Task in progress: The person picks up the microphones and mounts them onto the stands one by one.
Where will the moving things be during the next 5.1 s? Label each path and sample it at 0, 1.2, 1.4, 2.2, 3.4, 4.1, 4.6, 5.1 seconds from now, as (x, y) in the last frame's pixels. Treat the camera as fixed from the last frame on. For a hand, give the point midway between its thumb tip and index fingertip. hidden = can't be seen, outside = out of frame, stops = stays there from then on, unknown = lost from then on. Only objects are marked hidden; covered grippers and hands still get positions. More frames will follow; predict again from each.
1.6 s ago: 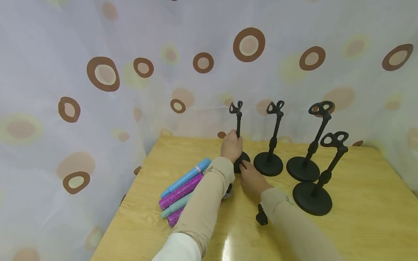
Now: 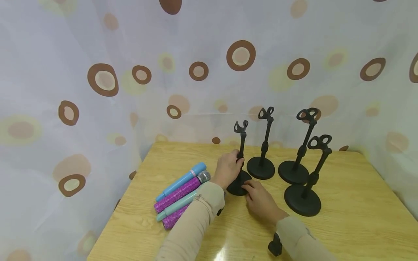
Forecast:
black microphone stand: (240, 157) (254, 175) (256, 178) (256, 184) stops
purple glitter microphone: (183, 212) (183, 212) (183, 212) (183, 212) (199, 209) (201, 213) (203, 214) (213, 203)
left hand: (247, 157) (260, 173) (261, 175) (248, 183) (209, 199) (210, 204) (213, 206) (219, 195)
right hand: (248, 188) (256, 195) (255, 193) (255, 200) stops

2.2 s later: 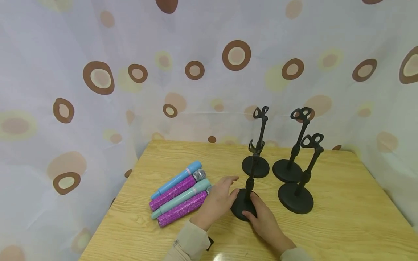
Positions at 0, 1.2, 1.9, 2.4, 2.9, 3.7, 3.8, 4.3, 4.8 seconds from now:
purple glitter microphone: (187, 207) (191, 205) (194, 209) (196, 210) (205, 199) (221, 179) (222, 176) (228, 163) (234, 150)
left hand: (242, 181) (204, 197) (205, 202) (208, 203) (214, 193) (224, 172) (226, 170) (229, 156) (234, 146)

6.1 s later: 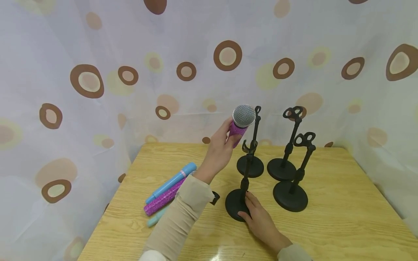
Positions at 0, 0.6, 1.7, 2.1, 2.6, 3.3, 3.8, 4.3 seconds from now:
purple glitter microphone: (237, 130) (251, 129) (254, 135) (254, 134) (253, 134) (253, 135) stops
left hand: (244, 125) (256, 127) (251, 138) (255, 138) (254, 137) (254, 137) (254, 139) (256, 141)
right hand: (245, 200) (244, 201) (245, 201) (245, 201) (257, 167) (256, 142) (257, 144) (259, 147)

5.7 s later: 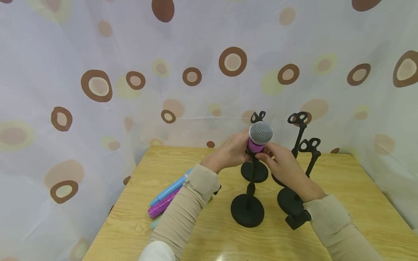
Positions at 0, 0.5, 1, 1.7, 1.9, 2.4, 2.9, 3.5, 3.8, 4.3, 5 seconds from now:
left hand: (261, 147) (260, 149) (258, 149) (247, 163) (249, 171) (259, 182) (259, 185) (260, 184) (260, 182) stops
right hand: (260, 152) (260, 154) (263, 161) (261, 188) (258, 195) (251, 206) stops

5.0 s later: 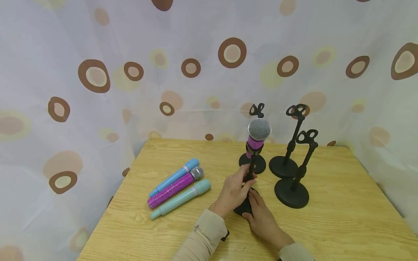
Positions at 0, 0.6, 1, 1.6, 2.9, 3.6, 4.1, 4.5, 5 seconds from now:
purple glitter microphone: (255, 141) (256, 145) (254, 148) (253, 152) (253, 156) stops

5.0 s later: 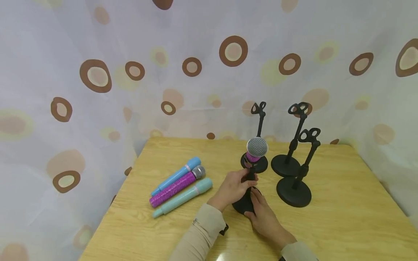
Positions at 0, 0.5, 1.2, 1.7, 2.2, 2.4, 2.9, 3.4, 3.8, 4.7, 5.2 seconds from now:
black microphone stand: (251, 181) (250, 180) (251, 180) (250, 179) (243, 171) (241, 169) (236, 161) (232, 156) (230, 152) (226, 147) (226, 147)
purple glitter microphone: (253, 156) (254, 156) (254, 155) (254, 154) (245, 147) (243, 144) (237, 138) (233, 133) (230, 129) (226, 124) (226, 125)
left hand: (260, 178) (259, 177) (249, 201) (248, 199) (242, 190) (239, 186) (235, 178) (233, 177) (232, 175) (227, 168) (228, 169)
right hand: (251, 198) (251, 199) (251, 198) (251, 197) (247, 191) (245, 188) (241, 181) (237, 177) (234, 172) (235, 171) (249, 169)

